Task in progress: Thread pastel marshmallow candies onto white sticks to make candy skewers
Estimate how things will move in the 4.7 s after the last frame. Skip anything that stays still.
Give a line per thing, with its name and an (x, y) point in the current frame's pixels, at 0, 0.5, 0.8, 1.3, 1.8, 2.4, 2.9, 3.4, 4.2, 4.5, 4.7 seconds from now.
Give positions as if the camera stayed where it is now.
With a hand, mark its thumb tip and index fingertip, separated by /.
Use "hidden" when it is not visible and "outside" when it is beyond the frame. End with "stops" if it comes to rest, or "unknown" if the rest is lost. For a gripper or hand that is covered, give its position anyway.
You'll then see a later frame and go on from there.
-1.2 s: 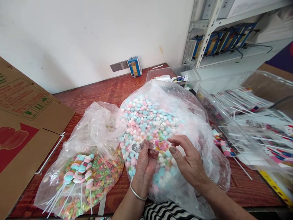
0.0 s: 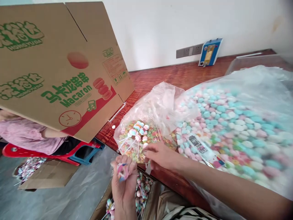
clear printed candy wrapper: (122, 171) (116, 168) (145, 147) (197, 135) (219, 138) (227, 139) (233, 143) (233, 143) (232, 142) (228, 145) (229, 144)
pastel marshmallow skewer: (145, 138) (145, 136) (160, 128) (255, 156) (277, 171) (255, 176) (250, 173) (245, 167) (241, 168) (237, 163) (235, 162)
left hand: (118, 160)/(118, 166) (109, 161)/(112, 166) (138, 140)/(140, 147) (196, 128)/(191, 133) (228, 132)/(213, 134) (237, 133)/(230, 136) (241, 134)/(232, 134) (237, 132)/(237, 133) (231, 129)/(238, 137) (224, 133)/(233, 139) (225, 131)/(234, 138)
right hand: (146, 152)/(143, 157) (141, 141)/(139, 139) (177, 139)/(175, 143) outside outside outside outside/(292, 218) outside/(284, 208) outside/(286, 219) (278, 201)/(272, 198) (277, 201)/(270, 196)

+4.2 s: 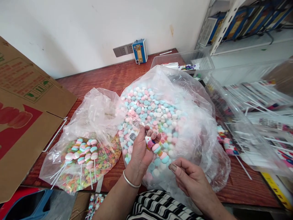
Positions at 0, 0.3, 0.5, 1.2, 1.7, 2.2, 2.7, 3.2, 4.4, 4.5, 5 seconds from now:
clear printed candy wrapper: (144, 134) (145, 136) (145, 136) (144, 131) (146, 129) (146, 127) (145, 128) (146, 127) (147, 126) (146, 126) (150, 125)
pastel marshmallow skewer: (157, 149) (157, 146) (155, 146) (157, 143) (157, 143) (157, 141) (158, 140) (158, 138) (158, 139) (157, 138) (159, 137)
left hand: (142, 124)/(147, 128) (143, 127)/(147, 131) (142, 126)/(146, 130) (152, 127)/(155, 127) (152, 125)/(154, 129) (152, 125)/(156, 128) (149, 124)/(155, 128) (155, 126)/(161, 131) (147, 119)/(150, 116) (150, 119)/(152, 119) (154, 122)/(159, 124)
right hand: (172, 164)/(173, 176) (170, 166)/(168, 165) (169, 166)/(167, 164) (170, 158)/(168, 162) (168, 162)/(167, 164) (170, 160)/(167, 163) (173, 160)/(170, 160) (171, 157)/(169, 159) (173, 155)/(169, 163) (172, 155)/(168, 161) (172, 150)/(168, 160)

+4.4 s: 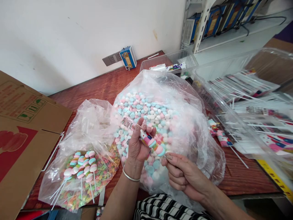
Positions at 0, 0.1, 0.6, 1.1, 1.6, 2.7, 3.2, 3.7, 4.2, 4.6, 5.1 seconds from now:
clear printed candy wrapper: (138, 131) (138, 131) (141, 130) (140, 129) (141, 129) (144, 126) (142, 130) (142, 129) (142, 129) (143, 129) (144, 130)
pastel marshmallow skewer: (151, 142) (151, 141) (152, 140) (151, 141) (153, 138) (153, 134) (152, 140) (152, 135) (150, 137) stops
left hand: (137, 124)/(141, 121) (141, 123)/(142, 123) (144, 126)/(149, 127) (139, 123)/(144, 125) (148, 127)/(153, 129) (155, 131)/(160, 133) (144, 123)/(145, 124) (151, 125)/(154, 126) (144, 124)/(148, 123) (140, 123)/(148, 123) (142, 124)/(151, 130)
right hand: (166, 155)/(163, 164) (166, 156)/(164, 162) (165, 151)/(163, 161) (165, 161)/(160, 158) (166, 154)/(165, 154) (165, 150)/(164, 158) (165, 154)/(162, 162) (167, 149)/(165, 150) (165, 148)/(163, 158) (166, 156)/(164, 152) (170, 147)/(168, 157)

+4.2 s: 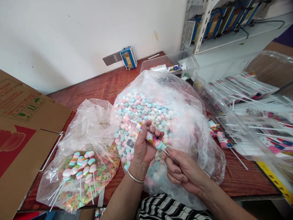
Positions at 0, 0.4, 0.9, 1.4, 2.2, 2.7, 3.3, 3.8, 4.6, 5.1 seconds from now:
clear printed candy wrapper: (143, 130) (144, 130) (146, 131) (148, 126) (151, 125) (150, 126) (152, 130) (158, 123) (160, 125) (154, 127)
pastel marshmallow skewer: (152, 138) (152, 138) (154, 138) (154, 133) (156, 133) (155, 133) (157, 135) (160, 127) (161, 127) (157, 129)
left hand: (146, 125)/(149, 124) (142, 124)/(149, 124) (143, 125)/(152, 131) (155, 131)/(153, 120) (148, 125)/(154, 124) (148, 126)/(153, 120) (153, 125)/(156, 121) (164, 131)/(171, 132) (165, 133)/(168, 133) (166, 135)/(167, 137)
right hand: (167, 149)/(164, 159) (168, 157)/(165, 153) (172, 148)/(169, 158) (171, 147)/(169, 155) (172, 147)/(169, 156) (172, 148)/(169, 156) (168, 147)/(167, 154) (170, 147)/(168, 152) (172, 147)/(169, 152) (172, 140)/(170, 139)

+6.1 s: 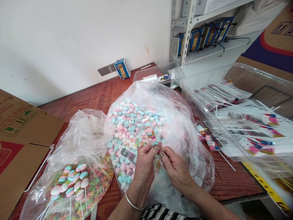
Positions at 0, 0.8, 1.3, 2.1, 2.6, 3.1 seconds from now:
clear printed candy wrapper: (151, 132) (146, 133) (163, 144) (173, 150) (165, 140) (169, 142)
pastel marshmallow skewer: (152, 136) (147, 136) (161, 146) (171, 152) (164, 143) (167, 145)
left hand: (159, 146)/(159, 144) (156, 149)/(153, 147) (162, 156)/(161, 159) (159, 162)/(164, 156) (160, 153)/(160, 152) (159, 156)/(163, 154)
right hand: (160, 153)/(160, 158) (195, 167)/(189, 167) (223, 169)/(221, 172) (165, 160)/(167, 167) (165, 155)/(164, 152) (164, 155)/(164, 160)

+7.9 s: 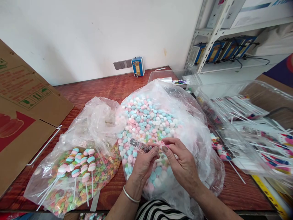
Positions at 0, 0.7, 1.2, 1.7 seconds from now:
clear printed candy wrapper: (147, 147) (146, 147) (96, 212) outside
left hand: (158, 146)/(156, 146) (150, 146)/(151, 145) (90, 196)/(95, 197) outside
right hand: (165, 148)/(160, 151) (157, 158)/(156, 149) (128, 169)/(125, 169) (99, 173)/(101, 176)

